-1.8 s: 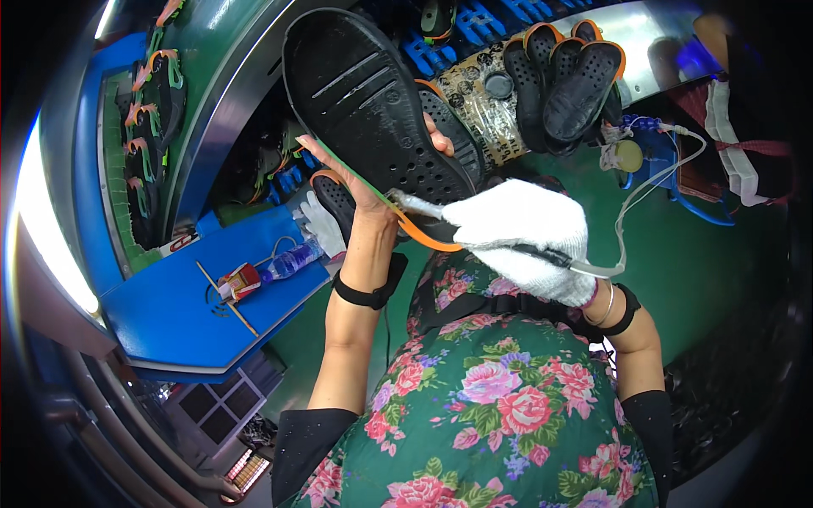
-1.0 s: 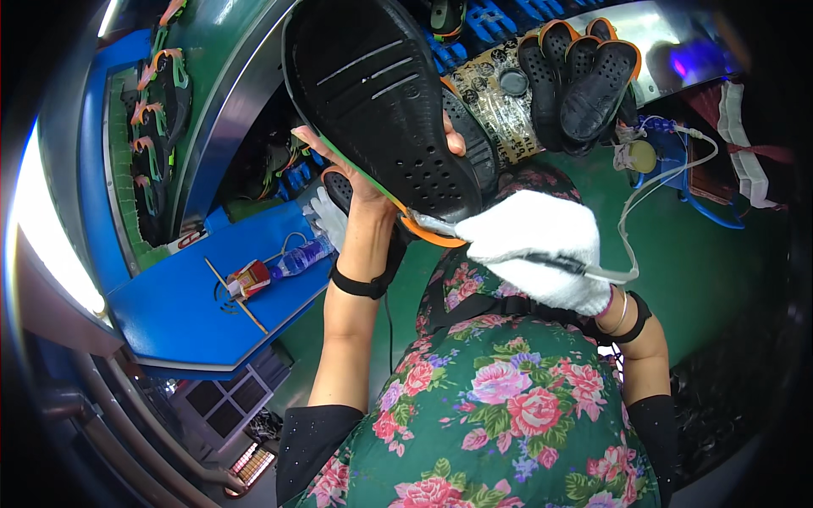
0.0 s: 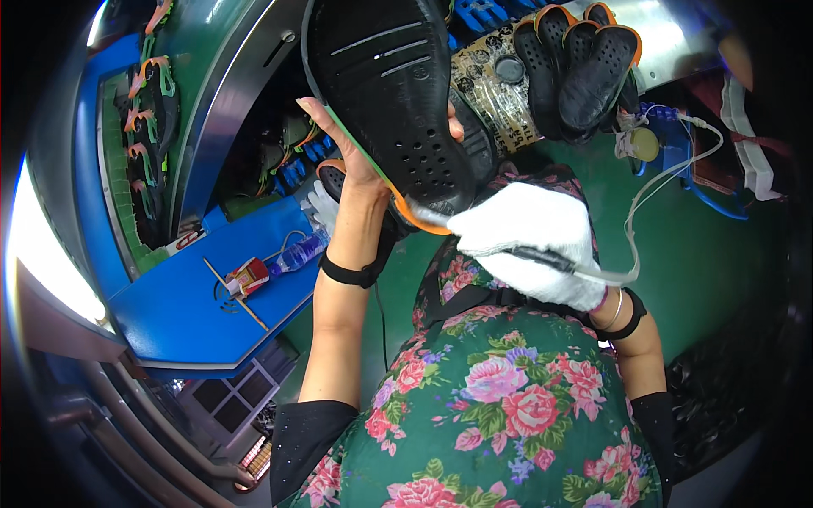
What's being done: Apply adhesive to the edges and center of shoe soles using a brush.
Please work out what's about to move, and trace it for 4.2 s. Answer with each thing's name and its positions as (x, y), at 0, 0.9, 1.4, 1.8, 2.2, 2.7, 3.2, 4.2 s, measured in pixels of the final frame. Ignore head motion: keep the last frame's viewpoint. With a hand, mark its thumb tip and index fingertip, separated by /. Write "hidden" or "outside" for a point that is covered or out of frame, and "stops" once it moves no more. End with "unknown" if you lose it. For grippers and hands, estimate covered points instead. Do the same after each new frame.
glue brush with feed tube: (493, 239) (493, 244) (497, 234) (496, 244) (500, 244) (505, 235) (503, 251) (532, 142)
black sole with orange-green trim: (394, 99) (389, 102) (394, 93) (395, 90) (398, 93) (412, 92) (440, 101) (483, 139)
left hand: (278, 117)/(422, 56) (329, 99)/(435, 100) (288, 107)/(431, 97) (327, 89)/(437, 85) (293, 108)/(439, 88) (289, 86)/(452, 59) (333, 70)/(466, 65) (446, 127)/(483, 120)
right hand: (486, 244)/(474, 232) (491, 255)/(477, 241) (487, 251)/(479, 239) (479, 259)/(467, 249) (481, 260)/(473, 249) (495, 251)/(485, 238) (515, 277)/(497, 268) (519, 149)/(504, 132)

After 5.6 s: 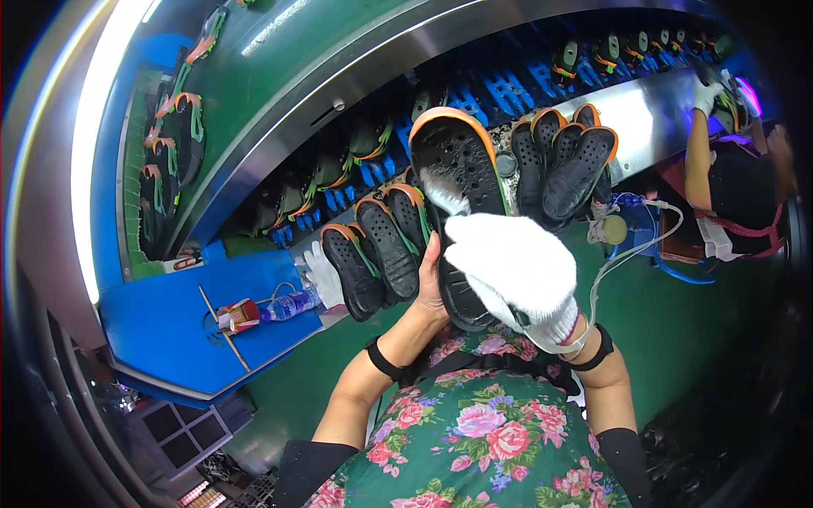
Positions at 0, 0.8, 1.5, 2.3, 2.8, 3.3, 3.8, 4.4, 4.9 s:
glue brush with feed tube: (489, 260) (471, 284) (471, 302) (473, 300) (461, 298) (496, 247) (475, 296) (501, 248) (519, 250)
black sole with orange-green trim: (462, 203) (419, 169) (403, 184) (437, 184) (471, 178) (447, 199) (412, 201) (207, 126) (203, 115)
left hand: (425, 228)/(480, 218) (383, 188)/(469, 159) (364, 189)/(431, 154) (377, 188)/(459, 179) (407, 180)/(447, 178) (400, 197)/(453, 192) (373, 208)/(438, 195) (199, 191)/(231, 150) (218, 134)/(168, 155)
right hand: (486, 264)/(468, 247) (467, 294)/(449, 280) (464, 316)/(453, 303) (469, 319)/(453, 310) (462, 317)/(441, 313) (484, 251)/(471, 243) (468, 309)/(457, 302) (510, 246)/(499, 229) (526, 253)/(517, 235)

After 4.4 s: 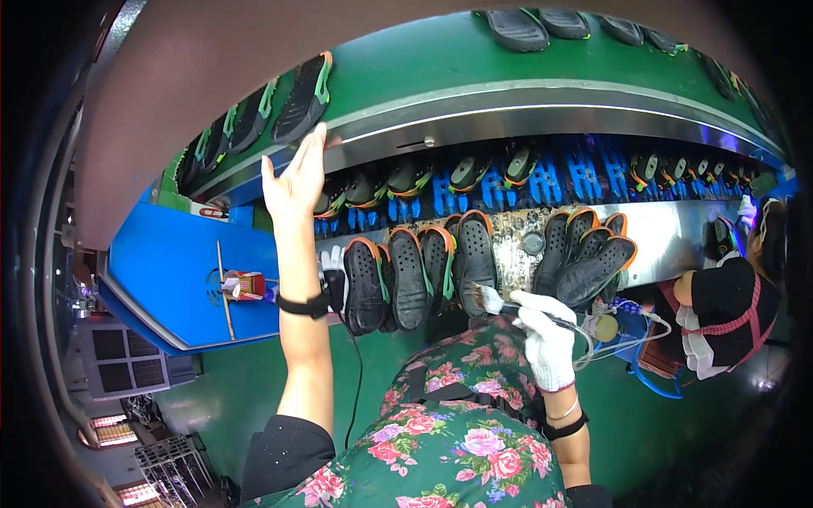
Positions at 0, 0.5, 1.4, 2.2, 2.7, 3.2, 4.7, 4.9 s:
glue brush with feed tube: (521, 314) (533, 319) (624, 346) (619, 331) (581, 325) (573, 322) (585, 325) (585, 324)
black sole with orange-green trim: (596, 272) (596, 272) (593, 265) (495, 177) (349, 71) (343, 74) stops
left hand: (264, 153)/(310, 130) (303, 108)/(244, 103) (561, 307)/(576, 253) (498, 231)/(424, 164) (375, 98)/(305, 62) (356, 83)/(310, 56) (337, 50)/(332, 49) (341, 59)/(338, 60)
right hand: (528, 314)/(524, 297) (539, 324)/(536, 307) (632, 355)/(633, 342) (626, 338)/(627, 325) (586, 330)/(583, 314) (577, 327)/(577, 310) (591, 330)/(587, 314) (591, 329)/(588, 313)

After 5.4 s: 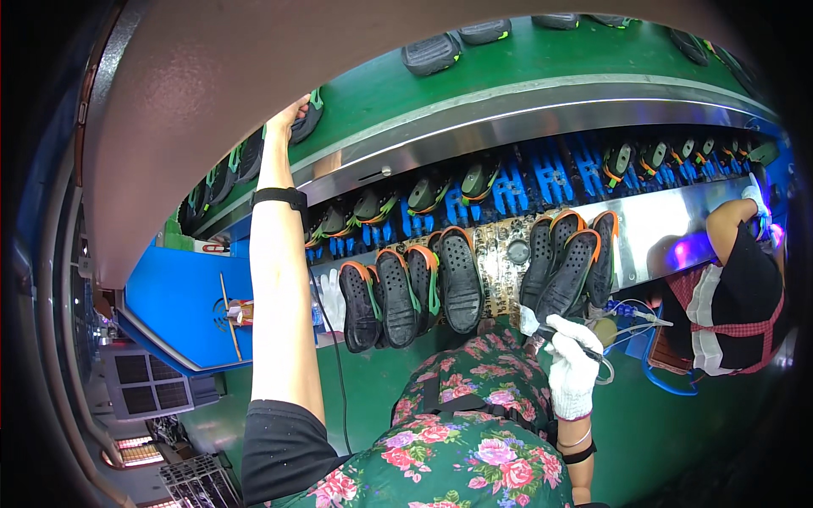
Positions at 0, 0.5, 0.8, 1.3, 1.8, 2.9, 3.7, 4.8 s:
glue brush with feed tube: (556, 338) (557, 340) (557, 340) (551, 336) (553, 336) (566, 328) (531, 338) (533, 299)
black sole with orange-green trim: (306, 119) (308, 118) (307, 119) (304, 121) (284, 126) (373, 148) (481, 329) (499, 312)
left hand: (310, 93)/(311, 95) (304, 95)/(305, 96) (298, 100)/(299, 100) (296, 97)/(297, 96) (324, 101)/(330, 69) (293, 174)/(282, 157) (455, 293)/(495, 307) (449, 287)/(515, 290)
right hand: (562, 342)/(559, 326) (565, 344)/(562, 328) (564, 344)/(564, 327) (557, 340)/(555, 323) (561, 341)/(557, 325) (573, 330)/(567, 312) (523, 344)/(526, 326) (520, 325)/(513, 305)

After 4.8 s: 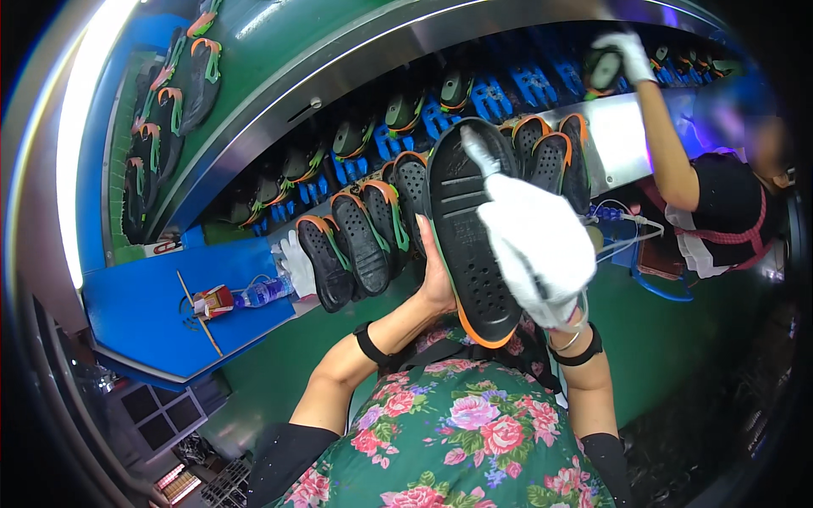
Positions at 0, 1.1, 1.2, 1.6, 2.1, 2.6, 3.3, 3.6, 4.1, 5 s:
glue brush with feed tube: (511, 203) (449, 269) (448, 272) (460, 281) (457, 270) (461, 275) (465, 281) (470, 283) (472, 298) (474, 294)
black sole with orange-green trim: (473, 231) (426, 211) (423, 210) (414, 201) (400, 181) (378, 173) (377, 169) (373, 167) (376, 163) (394, 167)
left hand: (409, 214)/(486, 204) (385, 215)/(463, 215) (381, 214)/(460, 211) (355, 200)/(453, 199) (336, 184)/(443, 177) (309, 192)/(418, 159) (303, 197)/(421, 172) (306, 193)/(423, 177) (300, 189)/(426, 173) (318, 181)/(428, 162)
right hand: (501, 237)/(488, 213) (446, 284)/(420, 264) (449, 285)/(425, 264) (448, 292)/(427, 271) (449, 297)/(424, 277) (453, 293)/(445, 282) (459, 301)/(453, 287) (465, 301)/(456, 284) (459, 313)/(448, 298) (468, 303)/(462, 295)

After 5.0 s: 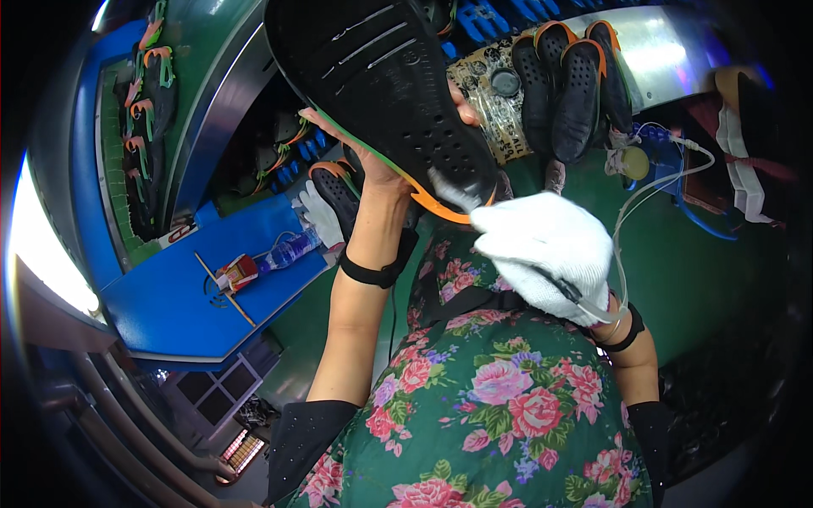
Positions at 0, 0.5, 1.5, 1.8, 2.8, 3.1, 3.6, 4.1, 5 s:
glue brush with feed tube: (511, 241) (494, 281) (534, 174) (540, 188) (479, 151) (465, 158) (451, 188) (475, 197) (482, 245)
black sole with orange-green trim: (387, 91) (427, 108) (473, 137) (470, 135) (422, 143) (405, 125) (393, 95) (369, 97) (399, 96)
left hand: (296, 129)/(430, 78) (312, 105)/(460, 65) (448, 138)/(486, 123) (408, 140)/(466, 125) (377, 171)/(452, 138) (366, 158)/(440, 123) (354, 133)/(447, 82) (343, 119)/(422, 64) (327, 119)/(443, 66)
right hand: (504, 252)/(496, 245) (496, 284)/(475, 277) (534, 178)/(521, 166) (529, 191)/(516, 177) (464, 203)/(433, 170) (444, 196)/(430, 162) (452, 223)/(424, 180) (476, 236)/(444, 200) (477, 259)/(459, 246)

